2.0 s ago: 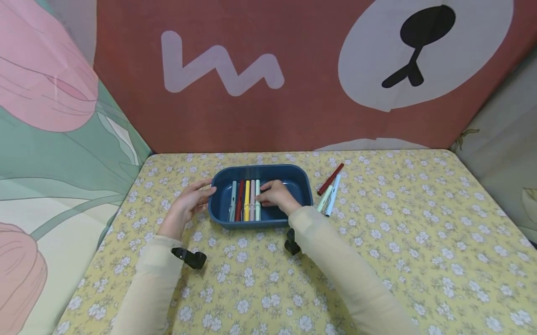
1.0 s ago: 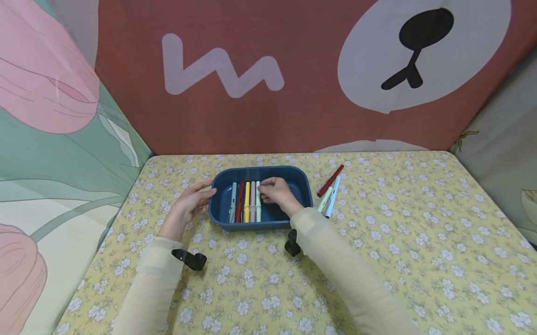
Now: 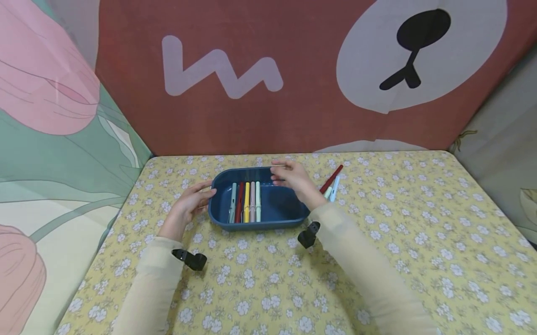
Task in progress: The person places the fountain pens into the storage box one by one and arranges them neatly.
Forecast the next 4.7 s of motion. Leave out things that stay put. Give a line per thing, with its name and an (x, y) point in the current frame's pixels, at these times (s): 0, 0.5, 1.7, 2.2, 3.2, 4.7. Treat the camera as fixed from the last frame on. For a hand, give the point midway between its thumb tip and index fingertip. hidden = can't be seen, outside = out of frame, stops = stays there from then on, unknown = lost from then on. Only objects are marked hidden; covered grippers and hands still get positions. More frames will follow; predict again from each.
right hand: (274, 165) (314, 158) (340, 176) (339, 180) stops

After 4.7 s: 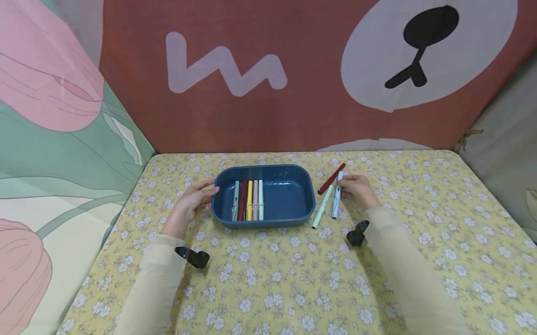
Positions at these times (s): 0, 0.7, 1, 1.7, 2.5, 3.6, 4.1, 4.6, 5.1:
light blue fountain pen: (337, 195) (345, 188) (347, 180) (332, 169) (304, 171) (275, 191) (269, 195) stops
right hand: (341, 180) (350, 173) (353, 166) (340, 156) (312, 156) (280, 173) (273, 181) (270, 184) (269, 186)

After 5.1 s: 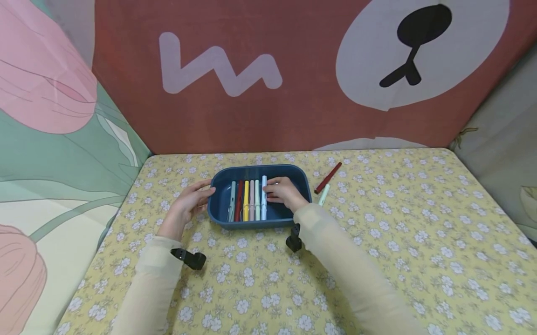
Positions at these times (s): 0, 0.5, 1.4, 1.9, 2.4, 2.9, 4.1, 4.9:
right hand: (266, 186) (264, 189) (263, 192) (265, 190) (266, 183) (270, 179) (324, 174) (332, 184)

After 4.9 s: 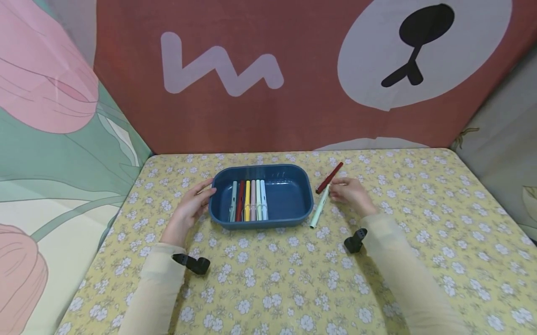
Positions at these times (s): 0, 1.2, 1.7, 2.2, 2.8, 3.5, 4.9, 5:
pale green fountain pen: (321, 206) (322, 205) (324, 207) (329, 205) (330, 202) (328, 199) (334, 177) (335, 174)
right hand: (333, 184) (328, 187) (328, 190) (333, 186) (334, 182) (333, 182) (341, 160) (342, 157)

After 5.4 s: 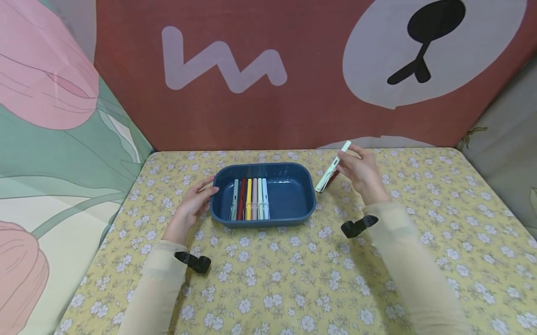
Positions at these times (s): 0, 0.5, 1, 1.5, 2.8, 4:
pale green fountain pen: (333, 167) (307, 171) (292, 180) (283, 185) (274, 194) (272, 196)
right hand: (345, 148) (316, 153) (299, 160) (289, 165) (275, 178) (272, 189)

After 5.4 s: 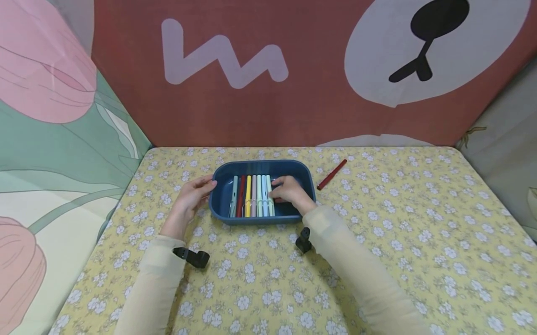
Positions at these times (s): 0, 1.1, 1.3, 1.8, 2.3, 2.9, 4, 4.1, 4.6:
right hand: (271, 190) (274, 168) (276, 165) (296, 153) (330, 155) (336, 166) (330, 172) stops

